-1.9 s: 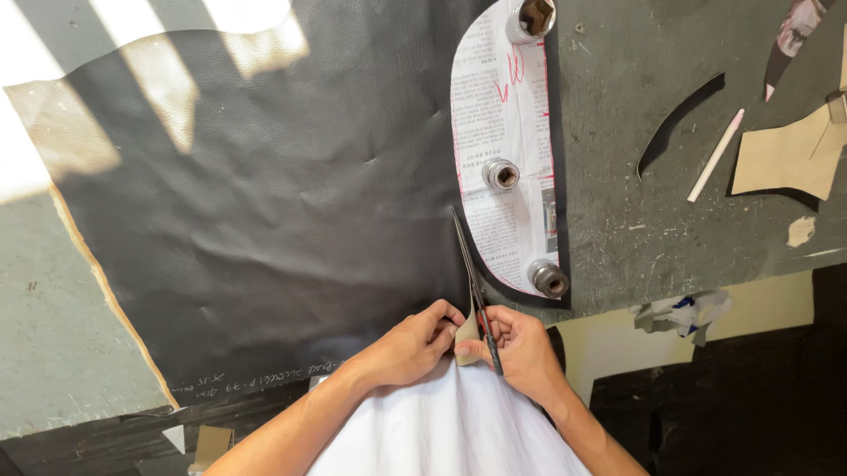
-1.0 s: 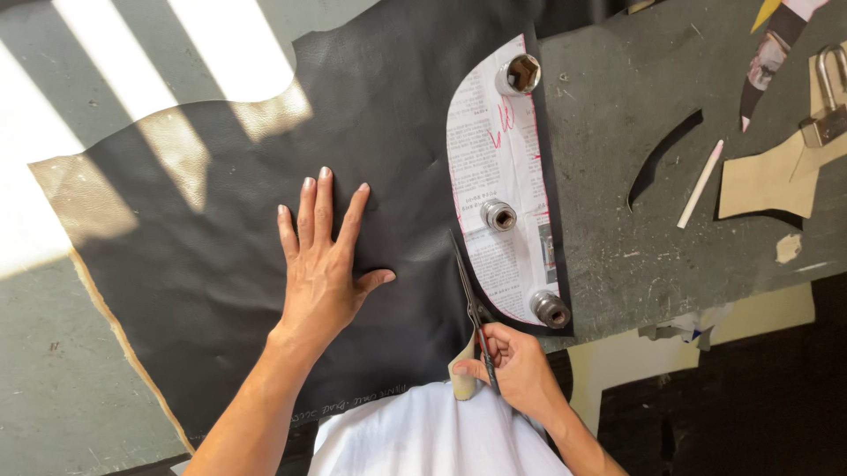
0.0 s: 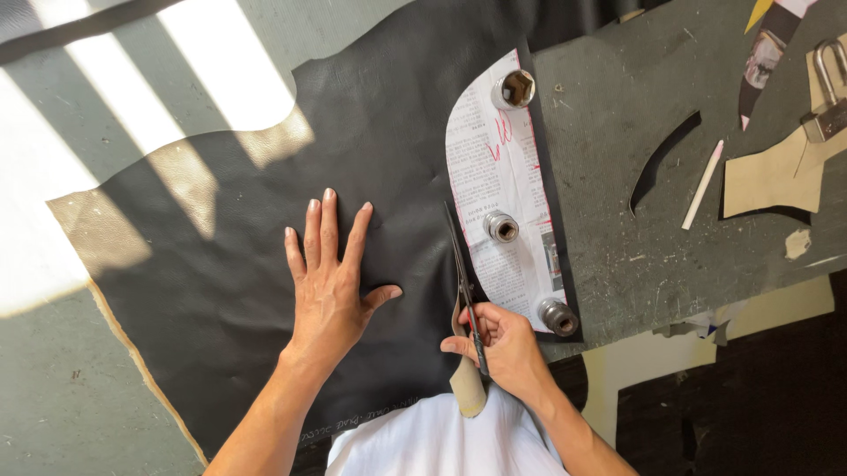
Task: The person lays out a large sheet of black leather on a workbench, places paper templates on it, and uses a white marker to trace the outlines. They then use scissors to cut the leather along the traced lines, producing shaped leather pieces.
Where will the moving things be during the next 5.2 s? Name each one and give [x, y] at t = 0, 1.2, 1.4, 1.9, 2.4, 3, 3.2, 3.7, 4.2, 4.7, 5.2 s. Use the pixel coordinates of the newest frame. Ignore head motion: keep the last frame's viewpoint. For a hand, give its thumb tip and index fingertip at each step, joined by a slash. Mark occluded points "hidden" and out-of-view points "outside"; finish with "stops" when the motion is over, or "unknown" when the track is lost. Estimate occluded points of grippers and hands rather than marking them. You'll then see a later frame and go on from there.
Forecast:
red and black scissors: [464, 288] [447, 246] [445, 244] [433, 235] [423, 220] [411, 198] [408, 192] [406, 168] [403, 145] [415, 129] [429, 115]
left hand: [398, 295]/[366, 207] [403, 298]/[365, 216] [403, 298]/[365, 216] [381, 276]/[363, 219] [354, 259]/[356, 219] [310, 272]/[347, 224] [304, 276]/[343, 227] [296, 279]/[339, 232] [293, 279]/[336, 233] stops
right hand: [444, 344]/[459, 329] [419, 301]/[437, 291] [414, 295]/[432, 288] [397, 282]/[415, 277] [380, 264]/[394, 263] [365, 228]/[374, 236] [361, 219]/[369, 228] [356, 193]/[361, 203] [355, 165]/[354, 180] [366, 141]/[362, 160] [384, 125]/[375, 144]

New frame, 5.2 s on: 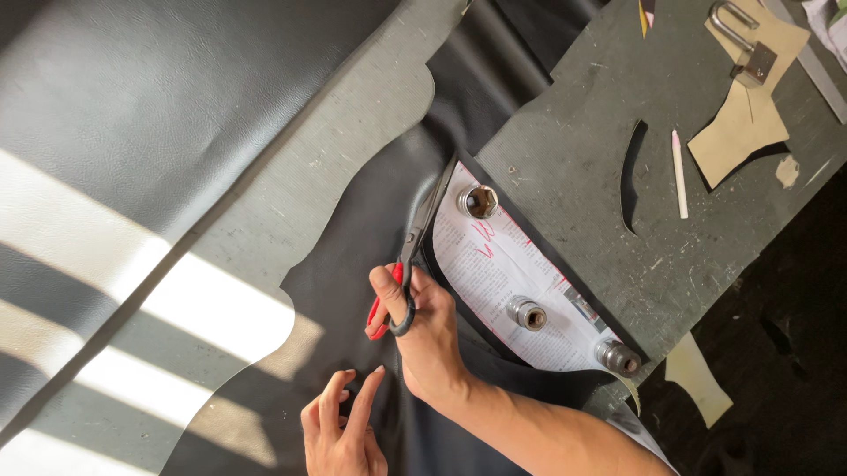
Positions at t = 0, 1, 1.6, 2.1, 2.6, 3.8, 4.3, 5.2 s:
red and black scissors: [412, 242] [427, 225] [550, 261] [559, 263] [531, 229] [512, 205] [484, 84] [596, 120]
large black leather sheet: [311, 397] [311, 397] [311, 397] [311, 397] [311, 397] [311, 397] [352, 456] [263, 449]
wide chrome socket: [479, 201] [479, 201] [479, 201] [459, 202] [464, 199] [461, 206] [474, 207] [474, 207]
left hand: [354, 433]/[378, 374] [348, 392]/[360, 364] [448, 257]/[386, 216] [457, 201]/[434, 181] [469, 193]/[447, 174] [469, 201]/[446, 176] [411, 238]/[376, 222] [362, 411]/[311, 441]
right hand: [379, 276]/[377, 290] [376, 251]/[375, 265] [524, 315]/[534, 295] [537, 305]/[545, 289] [519, 276]/[529, 261] [496, 253]/[505, 241] [467, 145]/[486, 95] [581, 175]/[601, 143]

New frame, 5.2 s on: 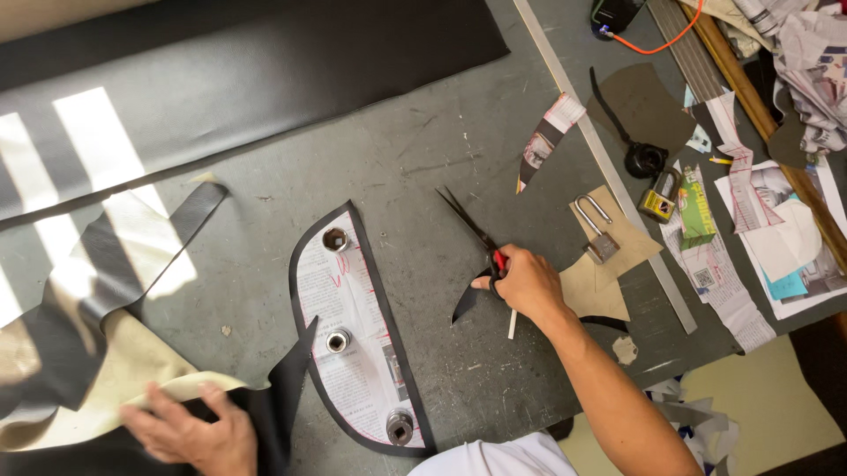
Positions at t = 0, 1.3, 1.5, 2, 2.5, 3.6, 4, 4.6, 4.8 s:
red and black scissors: [484, 239] [562, 200] stops
large black leather sheet: [112, 377] [70, 435] stops
half-oval black leather piece with beige backing: [353, 333] [363, 339] [361, 337] [346, 298] [348, 337] stops
curved newspaper template: [352, 332] [361, 338] [360, 335] [346, 296] [348, 335] stops
wide chrome socket: [335, 239] [352, 236] [354, 237] [437, 282] [412, 349] [444, 279] [453, 269] stops
small chrome socket: [337, 341] [347, 340] [348, 341] [333, 289] [433, 284] stops
dark metal socket: [400, 427] [397, 430] [397, 430] [329, 349] [245, 249] [245, 249] [245, 249] [269, 268] [320, 247]
left hand: [204, 389]/[147, 385] [383, 420]/[357, 411] [380, 424]/[365, 416] [244, 323]/[245, 314] [303, 263]/[303, 244] [424, 391]/[383, 336] [391, 429]/[376, 372] [287, 271]/[267, 244] [335, 254]/[318, 226]
right hand: [475, 284]/[503, 269] [356, 216]/[349, 192] [361, 216]/[356, 200] [462, 287]/[468, 284] [476, 359]/[482, 356] [440, 295]/[432, 267] [392, 350]/[370, 303] [425, 302]/[404, 286] [424, 308]/[409, 288]

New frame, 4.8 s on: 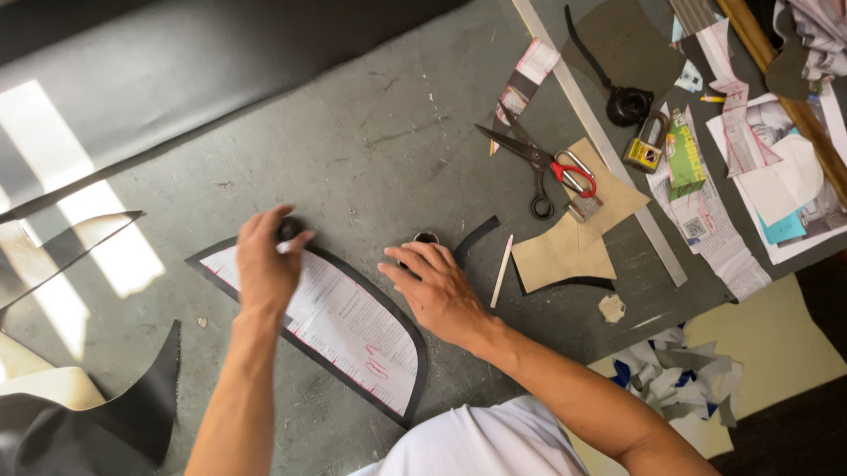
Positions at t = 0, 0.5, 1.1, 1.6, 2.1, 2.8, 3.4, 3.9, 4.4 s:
half-oval black leather piece with beige backing: [333, 321] [333, 321] [351, 309] [360, 305] stops
curved newspaper template: [333, 320] [333, 320] [350, 305] [281, 288] [274, 280] stops
dark metal socket: [287, 231] [373, 216] stops
white marker pen: [502, 271] [501, 271] [503, 259] [486, 296] [443, 344] [407, 373] [408, 375] [429, 368] [480, 371]
left hand: [311, 235]/[290, 208] [385, 286]/[350, 253] [392, 338]/[359, 291] [318, 329]/[277, 280] [416, 394]/[381, 333] [420, 410]/[377, 330] [417, 413]/[372, 333] [411, 413]/[371, 330] [347, 361]/[305, 321]
right hand: [405, 284]/[387, 265] [494, 287]/[502, 258] [503, 276]/[494, 254] [483, 303]/[480, 279] [442, 328]/[432, 323] [415, 364]/[406, 358] [414, 371]/[404, 365] [424, 357]/[416, 353] [467, 355]/[460, 349]

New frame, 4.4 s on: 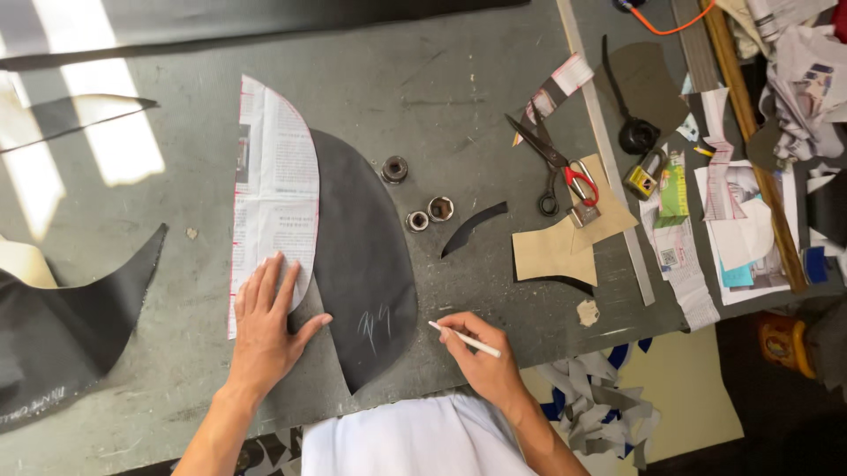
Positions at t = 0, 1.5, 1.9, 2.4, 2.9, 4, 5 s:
large black leather sheet: [46, 324] [46, 324] [46, 324] [46, 324] [46, 324] [136, 342] [143, 298]
half-oval black leather piece with beige backing: [360, 258] [360, 258] [360, 258] [360, 258] [360, 258] [370, 265] [518, 407]
curved newspaper template: [274, 205] [814, 93] [792, 100] [809, 82] stops
white marker pen: [464, 340] outside [833, 135] [797, 163] [548, 292] [479, 293] [601, 382]
left hand: [325, 314]/[294, 263] [433, 293]/[414, 275] [430, 296]/[410, 278] [435, 293]/[418, 273] [188, 289]/[157, 265] [240, 249]/[229, 227] [305, 167]/[288, 120]
right hand: [445, 331]/[438, 325] [813, 89]/[827, 83] [797, 95]/[809, 87] [768, 146]/[777, 132] [522, 291]/[515, 278] [439, 313]/[447, 283] [541, 402]/[552, 367]

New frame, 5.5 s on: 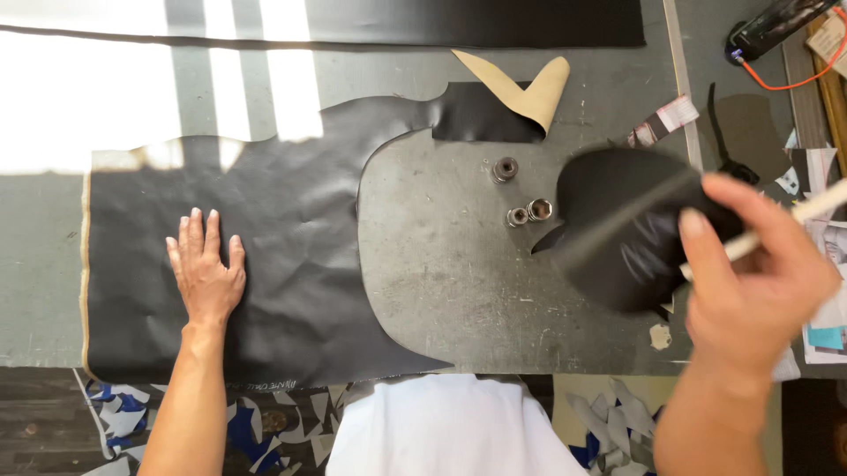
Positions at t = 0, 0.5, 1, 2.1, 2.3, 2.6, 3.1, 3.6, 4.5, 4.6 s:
large black leather sheet: [245, 251] [235, 229] [235, 229] [290, 242] [317, 243] stops
half-oval black leather piece with beige backing: [629, 227] [366, 258] [423, 241] [423, 241] [423, 241] [453, 248] [438, 257] [420, 238] [405, 236] [405, 236]
white marker pen: [768, 231] [348, 317] [477, 301] [488, 303] [524, 309] [536, 309] [534, 306] [527, 305] [494, 170] [499, 170]
left hand: [237, 241]/[213, 214] [240, 243]/[213, 217] [274, 229]/[244, 202] [310, 221]/[285, 192] [337, 231]/[311, 201] [432, 271]/[427, 231] [423, 279]/[406, 238] [404, 266]/[382, 227] [365, 264]/[351, 234] [366, 265]/[350, 234]
right hand: [684, 222]/[713, 186] [342, 371]/[322, 339] [449, 318]/[446, 300] [457, 329]/[464, 320] [488, 328]/[497, 322] [500, 330]/[510, 323] [499, 328]/[508, 322] [493, 329]/[503, 321] [477, 196]/[483, 165] [490, 196]/[489, 170]

